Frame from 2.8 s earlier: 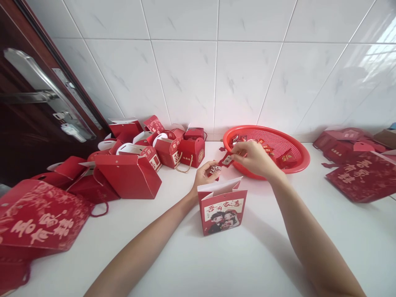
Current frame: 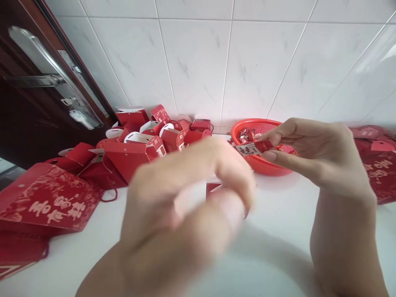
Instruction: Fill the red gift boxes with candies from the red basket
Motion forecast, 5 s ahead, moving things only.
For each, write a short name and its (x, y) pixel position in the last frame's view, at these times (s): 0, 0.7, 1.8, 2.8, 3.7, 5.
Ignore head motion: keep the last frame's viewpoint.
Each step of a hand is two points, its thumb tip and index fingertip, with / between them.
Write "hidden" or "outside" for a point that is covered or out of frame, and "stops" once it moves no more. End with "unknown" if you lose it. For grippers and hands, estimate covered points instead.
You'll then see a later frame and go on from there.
red gift box with cartoon wedding couple: (214, 191) (232, 204) (229, 195) (224, 191) (219, 192) (225, 184)
dark red candy with white label: (252, 148) (237, 175) hidden hidden hidden hidden
left hand: (273, 190)/(275, 236) (219, 181)/(231, 180) (219, 175)/(224, 167) (216, 163)/(224, 167) (216, 170)/(220, 163) (218, 167)/(209, 177)
right hand: (264, 153)/(272, 151) (248, 173)/(248, 174) (242, 174)/(241, 173) (237, 176)/(239, 176) (233, 175)/(232, 174) (235, 172)/(244, 176)

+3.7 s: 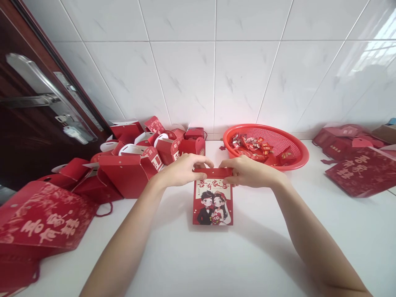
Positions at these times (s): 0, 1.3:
red gift box with cartoon wedding couple: (213, 197) (218, 189)
left hand: (209, 176)/(213, 169) (210, 173)/(202, 184)
right hand: (225, 179)/(225, 179) (227, 176)/(236, 180)

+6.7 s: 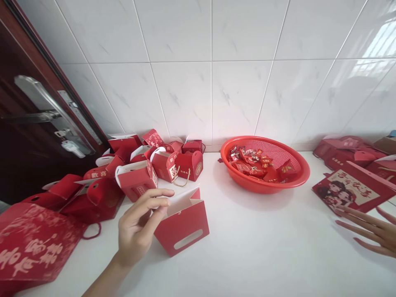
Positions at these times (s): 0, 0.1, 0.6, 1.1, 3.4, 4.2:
plain red gift box with oval window: (181, 223) (182, 222) (185, 223) (191, 226) (198, 223) (219, 216)
left hand: (162, 205)/(170, 209) (162, 205)/(170, 208) (171, 212)/(174, 203) (176, 218)/(178, 194) (182, 206)/(193, 205) (204, 210)/(209, 207)
right hand: (371, 249)/(360, 276) (365, 236)/(359, 253) (335, 227)/(331, 249) outside (245, 160)/(243, 157) (243, 158)/(236, 150)

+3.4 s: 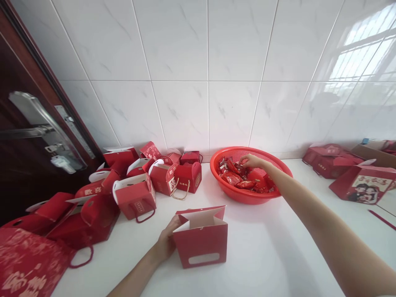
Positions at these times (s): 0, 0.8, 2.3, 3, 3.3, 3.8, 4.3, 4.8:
plain red gift box with oval window: (202, 238) (223, 229) (219, 221) stops
left hand: (185, 220)/(196, 218) (207, 223)/(212, 220) (202, 187)/(207, 188) (210, 195)/(206, 193) (212, 197)/(208, 194) (207, 189)/(208, 191) (198, 188)/(204, 184) (202, 194)/(204, 184)
right hand: (243, 169)/(241, 167) (241, 168)/(234, 160) (202, 181)/(196, 187) (229, 179)/(222, 166) (240, 164)/(238, 164) (233, 172)/(223, 165) (234, 163)/(230, 163) (226, 160)/(224, 152)

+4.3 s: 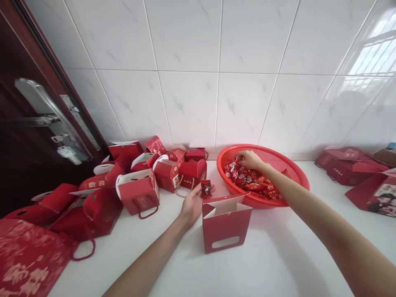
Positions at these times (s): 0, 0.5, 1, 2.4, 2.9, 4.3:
dark red candy with white label: (238, 158) (233, 155) (212, 171) (213, 189) stops
left hand: (203, 186)/(209, 183) (207, 193)/(210, 183) (211, 190)/(211, 183) (209, 189)/(207, 185) (209, 190)/(209, 186) (213, 191)/(211, 184)
right hand: (241, 162)/(237, 162) (233, 159)/(232, 150) (216, 171)/(215, 170) (239, 171)/(238, 168) (242, 163)/(240, 160) (230, 155)/(236, 150)

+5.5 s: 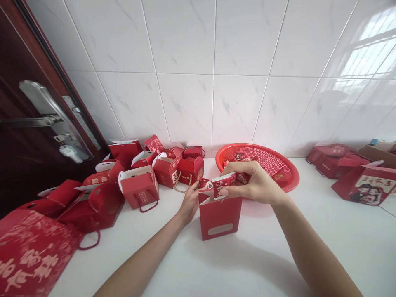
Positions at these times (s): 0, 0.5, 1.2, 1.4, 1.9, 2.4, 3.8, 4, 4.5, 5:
plain red gift box with oval window: (220, 214) (220, 214) (220, 214) (220, 214) (220, 214) (220, 217) (221, 222) stops
small dark red candy packet: (203, 183) (191, 175) (192, 169) (191, 169) (184, 181) (197, 194) (197, 187) (197, 188) (197, 186) (200, 185)
dark red candy with white label: (209, 185) (204, 175) (203, 173) (203, 175) (198, 197) (210, 211) (208, 204) (209, 204) (211, 199) (226, 185)
left hand: (210, 190)/(208, 182) (201, 177)/(196, 172) (198, 174)/(193, 175) (197, 175)/(194, 172) (191, 195)/(191, 185) (207, 209)/(211, 200) (205, 200)/(203, 194) (205, 200)/(203, 195) (208, 196)/(208, 191) (200, 191)/(205, 193)
right hand: (219, 194)/(222, 188) (215, 193)/(222, 190) (235, 174)/(223, 169) (229, 185)/(216, 171) (228, 198)/(219, 192) (224, 195)/(213, 191) (226, 188)/(209, 187) (223, 187)/(211, 185) (212, 201)/(208, 186) (230, 184)/(227, 182)

